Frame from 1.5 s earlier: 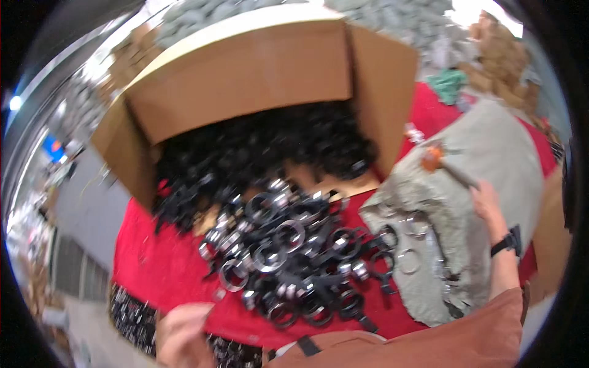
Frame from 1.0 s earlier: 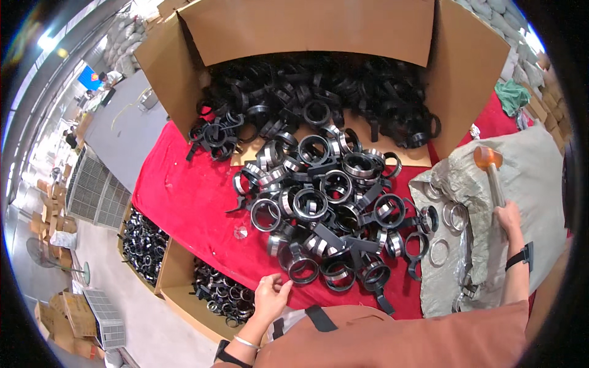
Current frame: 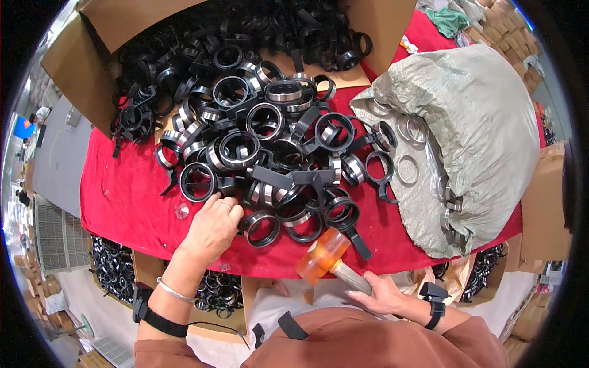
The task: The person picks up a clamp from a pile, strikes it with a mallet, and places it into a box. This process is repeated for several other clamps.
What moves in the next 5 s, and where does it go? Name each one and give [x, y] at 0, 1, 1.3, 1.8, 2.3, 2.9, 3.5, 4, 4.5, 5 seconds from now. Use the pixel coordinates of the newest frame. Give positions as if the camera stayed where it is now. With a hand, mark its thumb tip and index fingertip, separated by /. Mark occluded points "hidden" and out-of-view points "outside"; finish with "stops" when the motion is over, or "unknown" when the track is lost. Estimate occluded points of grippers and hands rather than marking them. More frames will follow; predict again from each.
orange-headed mallet with wooden handle: [339, 268] [316, 198] [339, 219] [318, 275] [322, 250] [294, 259] [294, 259] [294, 259] [307, 235] [270, 285]
black clamp with silver ring: hidden hidden [208, 210] [261, 267] [265, 269] stops
left hand: [234, 227]/[237, 214] [250, 200]/[243, 186] [215, 232]/[206, 223] [259, 275]/[258, 276] [263, 275]/[270, 277] [269, 276]/[276, 274] [266, 276]/[273, 274] [266, 277]/[271, 276] [260, 275]/[269, 278] [261, 272]/[270, 278]
right hand: [350, 298]/[363, 285] [320, 220]/[324, 236] [338, 255]/[343, 257] [321, 295]/[329, 281] [322, 276]/[328, 273] unknown

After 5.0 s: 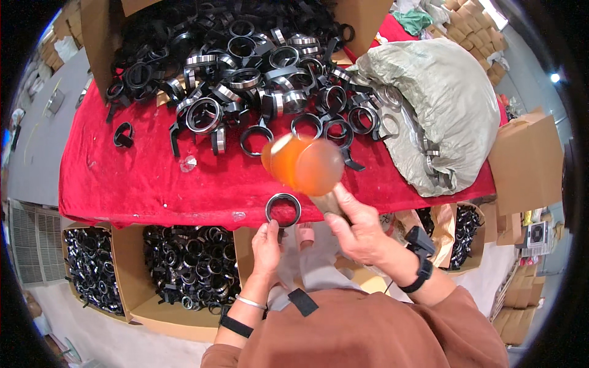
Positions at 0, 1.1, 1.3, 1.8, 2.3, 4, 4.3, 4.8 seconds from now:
orange-headed mallet with wooden handle: [315, 184] [335, 218] [321, 187] [314, 165] [333, 207] [356, 207] [364, 195] [345, 181]
black clamp with silver ring: [203, 115] [203, 115] [203, 115] [203, 115] [203, 115] [210, 110] [253, 166] [312, 211]
left hand: [273, 222]/[281, 230] [279, 216]/[284, 225] [277, 218]/[280, 226] [276, 219]/[278, 228] [276, 218]/[280, 224] [196, 108]/[202, 92] [226, 162]/[236, 146] [292, 205]/[287, 196]
right hand: [327, 218]/[327, 180] [355, 239]/[348, 212] [343, 220]/[333, 181] [333, 193]/[320, 165] [352, 223]/[341, 201] [365, 225]/[360, 208] [360, 224]/[365, 208] [334, 228]/[339, 212]

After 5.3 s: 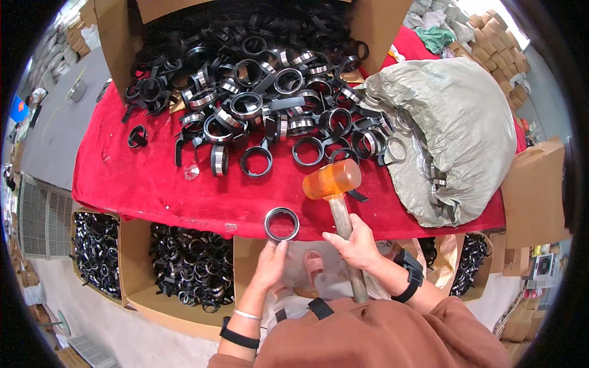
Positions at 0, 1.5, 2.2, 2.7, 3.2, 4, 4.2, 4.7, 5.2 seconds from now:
orange-headed mallet with wooden handle: [339, 206] [286, 187] [291, 208] [334, 223] [328, 249] [350, 243] [347, 243] [342, 245] [344, 241]
black clamp with silver ring: [257, 161] [257, 161] [257, 161] [257, 161] [257, 161] [257, 161] [257, 161] [258, 165] [245, 218]
left hand: [282, 240]/[288, 241] [276, 232]/[278, 243] [278, 229]/[281, 239] [272, 229]/[279, 239] [271, 231]/[279, 239] [186, 266]/[184, 264] [255, 204]/[253, 198] [265, 128]/[257, 131] [252, 249]/[253, 245]
right hand: [325, 238]/[339, 227] [314, 229]/[307, 196] [315, 231]/[311, 207] [341, 250]/[344, 249] [340, 273]/[348, 269] [357, 265]/[361, 268] stops

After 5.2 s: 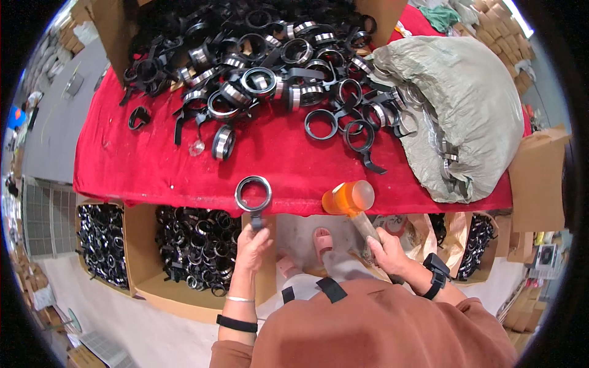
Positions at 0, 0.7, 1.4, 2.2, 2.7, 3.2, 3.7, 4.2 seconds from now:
orange-headed mallet with wooden handle: [358, 216] [369, 205] [290, 177] [288, 185] [338, 224] [324, 226] [290, 182] [358, 217]
black clamp with silver ring: [253, 196] [281, 195] [289, 198] [289, 199] [288, 198] [285, 195] [289, 199] hidden
left hand: [262, 228]/[263, 224] [272, 209]/[279, 222] [277, 209]/[284, 217] [278, 208]/[284, 219] [276, 208]/[282, 218] [276, 206]/[282, 216] [277, 213]/[282, 220] [213, 227]/[211, 223]
right hand: [368, 241]/[373, 245] [368, 249]/[364, 223] [319, 206]/[314, 177] [316, 210]/[313, 183] [352, 251]/[353, 228] [343, 255]/[343, 230] [312, 212]/[313, 190] [370, 245]/[369, 228]

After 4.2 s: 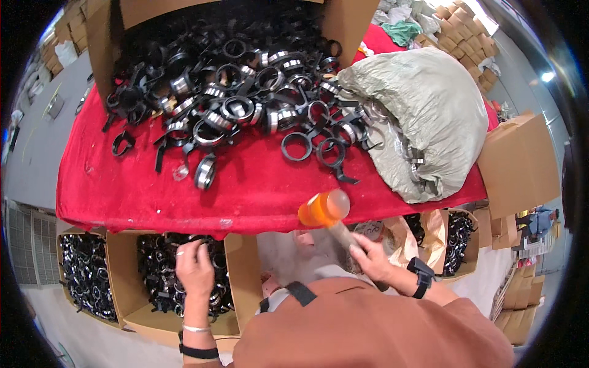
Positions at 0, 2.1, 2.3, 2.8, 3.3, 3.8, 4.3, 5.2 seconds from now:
orange-headed mallet with wooden handle: [336, 226] [317, 211] [326, 206] [339, 212] [282, 191] [302, 196] [280, 192] [315, 219]
black clamp with silver ring: [331, 155] [271, 216] [265, 212] [264, 216] [267, 215] [268, 214] [270, 216] [266, 220]
left hand: [200, 250]/[198, 246] [274, 231]/[275, 239] [265, 225]/[270, 235] [260, 225]/[268, 238] [262, 226]/[270, 236] [264, 227]/[270, 235] [257, 226]/[270, 231] [253, 236]/[259, 241]
right hand: [351, 250]/[348, 235] [333, 239]/[335, 221] [339, 236]/[341, 222] [351, 250]/[349, 219] [310, 231]/[302, 196] [324, 218]/[317, 198] [307, 213]/[299, 191] [339, 242]/[332, 221]

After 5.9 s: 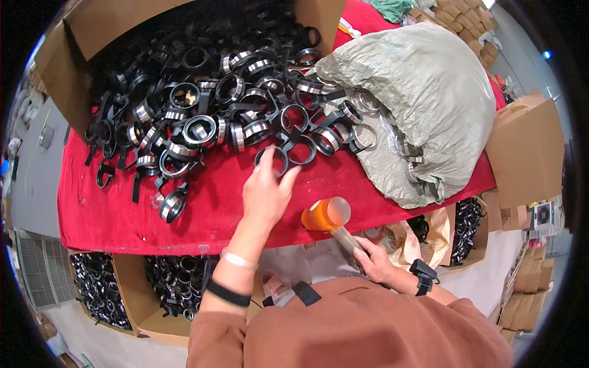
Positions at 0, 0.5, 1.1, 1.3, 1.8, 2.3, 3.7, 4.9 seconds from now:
orange-headed mallet with wooden handle: [338, 231] [341, 218] [349, 200] [348, 201] [303, 214] [254, 214] [305, 219] [239, 215]
black clamp with silver ring: [271, 161] [240, 201] [224, 235] [231, 232] [241, 234] [236, 240] [241, 238] [246, 238]
black clamp with silver ring: [300, 150] [236, 188] [255, 256] [258, 256] [266, 262] [266, 264] [252, 99] [252, 99]
left hand: [290, 172]/[272, 154] [221, 216]/[215, 209] [237, 265]/[238, 260] [237, 261]/[242, 259] [245, 262]/[251, 255] [244, 265]/[258, 256] [239, 247]/[250, 251] [239, 243]/[246, 250]
right hand: [354, 252]/[351, 237] [360, 242]/[356, 230] [367, 223]/[363, 220] [366, 223]/[362, 221] [322, 242]/[323, 228] [272, 257]/[277, 238] [318, 250]/[319, 242] [272, 235]/[263, 210]

